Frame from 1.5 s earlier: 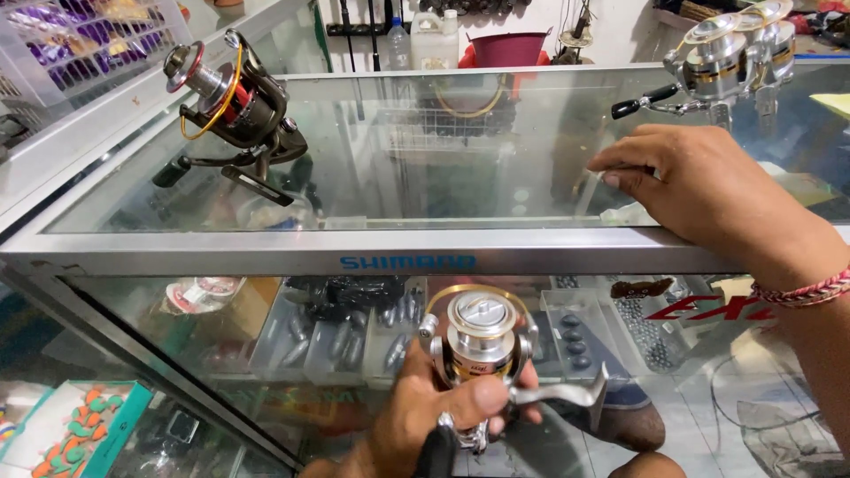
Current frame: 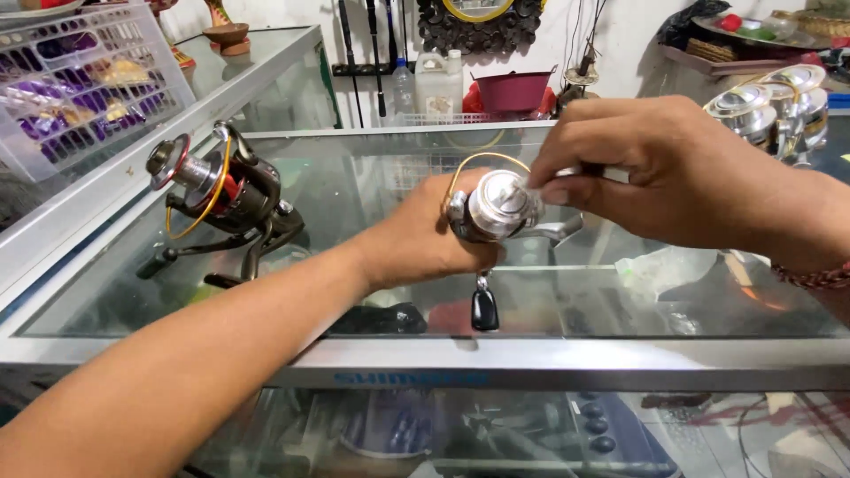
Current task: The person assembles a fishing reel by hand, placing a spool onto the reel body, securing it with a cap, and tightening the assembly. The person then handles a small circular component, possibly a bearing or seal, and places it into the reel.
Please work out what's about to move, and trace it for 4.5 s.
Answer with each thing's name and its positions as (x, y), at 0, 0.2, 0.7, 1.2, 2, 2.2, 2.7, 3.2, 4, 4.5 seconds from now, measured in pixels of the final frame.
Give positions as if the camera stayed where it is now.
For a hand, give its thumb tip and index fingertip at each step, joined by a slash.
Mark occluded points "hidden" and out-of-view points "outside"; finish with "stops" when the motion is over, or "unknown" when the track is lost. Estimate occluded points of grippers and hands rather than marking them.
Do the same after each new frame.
left hand: (495, 254)/(518, 216) (502, 251)/(526, 202) (519, 247)/(518, 209) (493, 250)/(512, 204) (494, 253)/(517, 202) (493, 252)/(526, 194) (496, 253)/(512, 204) (497, 248)/(521, 198) (498, 250)/(519, 186) (502, 248)/(519, 192)
right hand: (548, 190)/(537, 188) (581, 233)/(572, 237) (541, 197)/(571, 204) (519, 203)/(544, 202) (519, 182)/(502, 168) (510, 208)/(493, 171) (519, 194)/(514, 172) (541, 223)/(484, 197) (530, 199)/(524, 166) (541, 203)/(496, 169)

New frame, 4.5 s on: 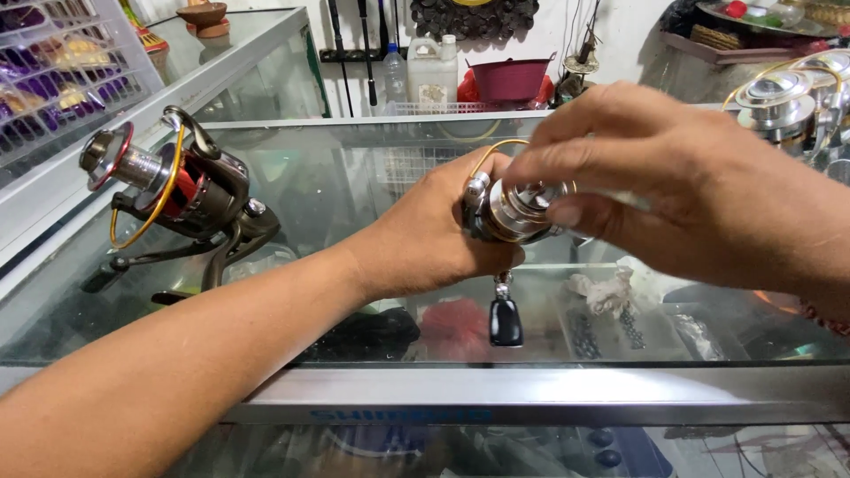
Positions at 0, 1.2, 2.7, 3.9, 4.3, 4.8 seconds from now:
small silver spinning reel with gold bail: (513, 211) (513, 211) (512, 210) (517, 213) (530, 218) (528, 219)
left hand: (514, 260)/(533, 193) (513, 262)/(514, 200) (513, 265)/(539, 184) (517, 266)/(538, 195) (522, 275)/(547, 188) (520, 273)/(555, 189)
right hand: (562, 209)/(509, 167) (611, 195)/(521, 200) (571, 179)/(554, 168) (565, 210)/(533, 159) (584, 187)/(547, 166) (565, 214)/(528, 159)

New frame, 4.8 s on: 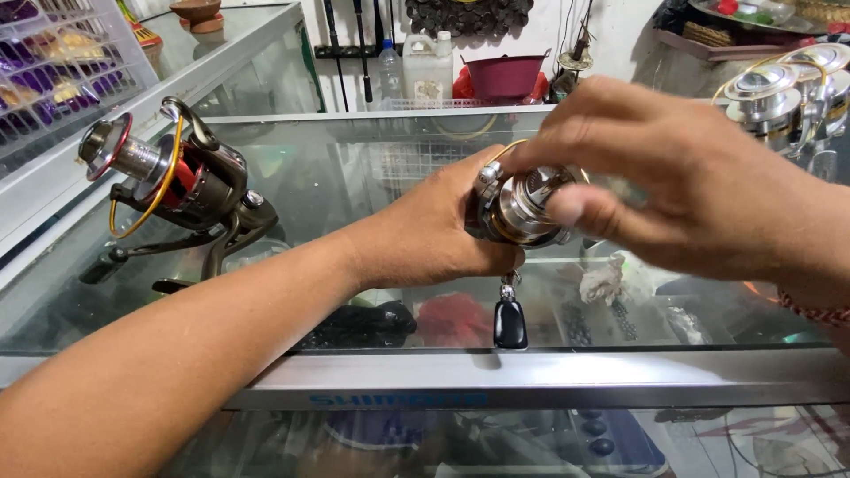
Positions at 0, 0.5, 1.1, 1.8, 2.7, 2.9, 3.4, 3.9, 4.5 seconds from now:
left hand: (516, 262)/(550, 180) (515, 262)/(545, 191) (515, 264)/(533, 206) (516, 262)/(536, 205) (523, 263)/(541, 204) (521, 263)/(542, 202) (521, 261)/(557, 178) stops
right hand: (559, 203)/(523, 151) (557, 228)/(512, 166) (602, 186)/(555, 211) (548, 190)/(528, 174) (600, 179)/(547, 199) (554, 199)/(544, 171) (585, 208)/(522, 200) (570, 241)/(506, 188) (567, 232)/(535, 173)

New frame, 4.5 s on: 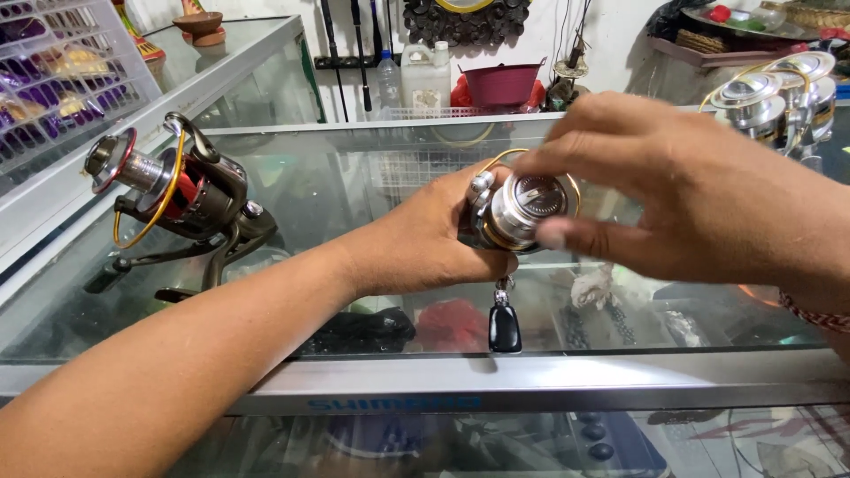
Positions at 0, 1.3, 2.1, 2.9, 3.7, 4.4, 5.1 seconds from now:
small silver spinning reel with gold bail: (515, 215) (517, 217) (516, 216) (518, 217) (519, 217) (512, 210) (496, 200)
left hand: (511, 269)/(542, 189) (513, 268)/(537, 203) (510, 267)/(535, 208) (512, 270)/(538, 207) (513, 268)/(539, 205) (505, 266)/(527, 192) (425, 227)/(480, 104)
right hand: (557, 238)/(525, 181) (564, 206)/(525, 194) (543, 192)/(583, 194) (566, 211)/(551, 212) (598, 192)/(532, 201) (596, 206)/(565, 187) (560, 232)/(552, 236)

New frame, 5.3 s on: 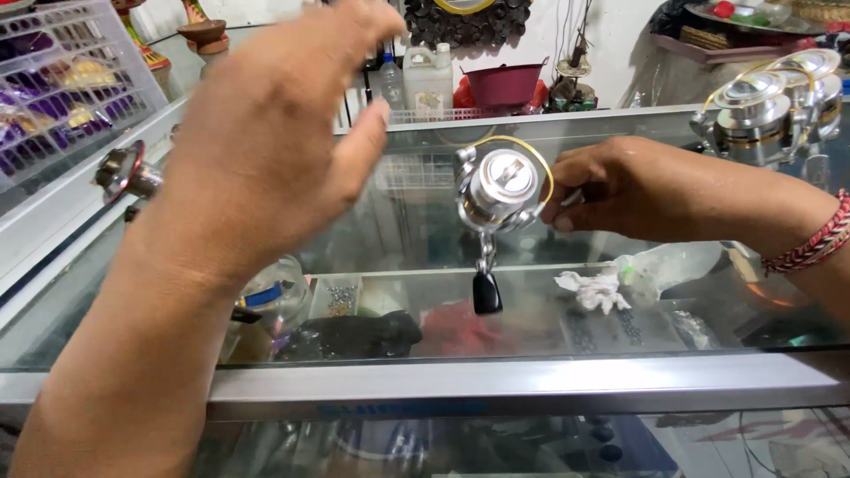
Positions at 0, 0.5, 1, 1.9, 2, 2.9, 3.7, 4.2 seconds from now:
small silver spinning reel with gold bail: (499, 193) (429, 175) (382, 176) (299, 179) stops
small silver spinning reel with gold bail: (752, 123) (752, 123) (752, 123) (752, 123) (752, 123) (644, 159) (607, 173) (598, 166)
left hand: (379, 108)/(400, 23) (408, 115)/(364, 84) (427, 137)/(370, 122) (495, 256)/(452, 201) (459, 235)/(422, 192) (530, 221)/(525, 153) (584, 156)/(597, 146) (575, 157)/(572, 144)
right hand: (554, 225)/(548, 231) (469, 225)/(482, 223) (380, 240)/(389, 249) (729, 101)/(731, 63) (715, 120)/(720, 72) (619, 173)/(603, 117) (584, 236)/(556, 174) (580, 240)/(542, 160)

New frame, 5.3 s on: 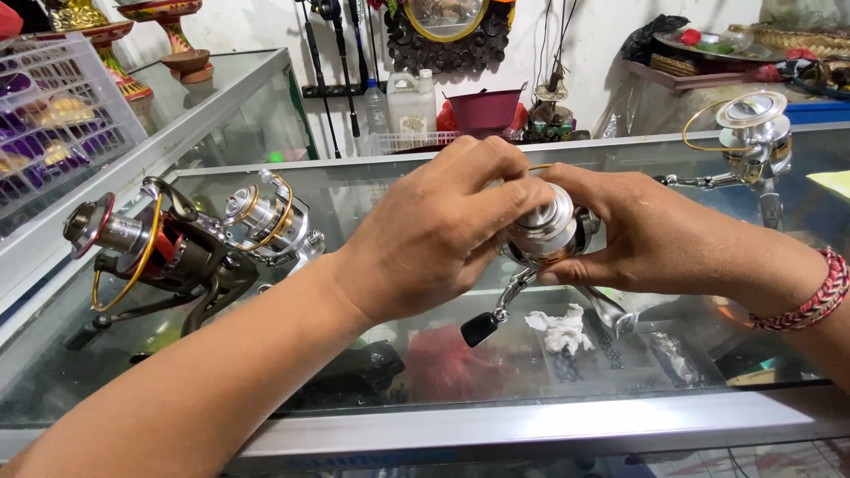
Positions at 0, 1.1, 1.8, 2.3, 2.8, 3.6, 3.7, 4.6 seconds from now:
left hand: (509, 215)/(543, 197) (525, 223)/(548, 219) (511, 211)/(535, 197) (507, 202)/(529, 192) (499, 204)/(526, 192) (544, 206)/(526, 214) (544, 207)/(529, 214) (555, 247)/(571, 207)
right hand: (543, 281)/(512, 199) (546, 279)/(523, 211) (545, 281)/(519, 207) (545, 281)/(521, 210) (545, 286)/(513, 201) (545, 285)/(524, 222) (544, 287)/(521, 220) (542, 284)/(504, 207)

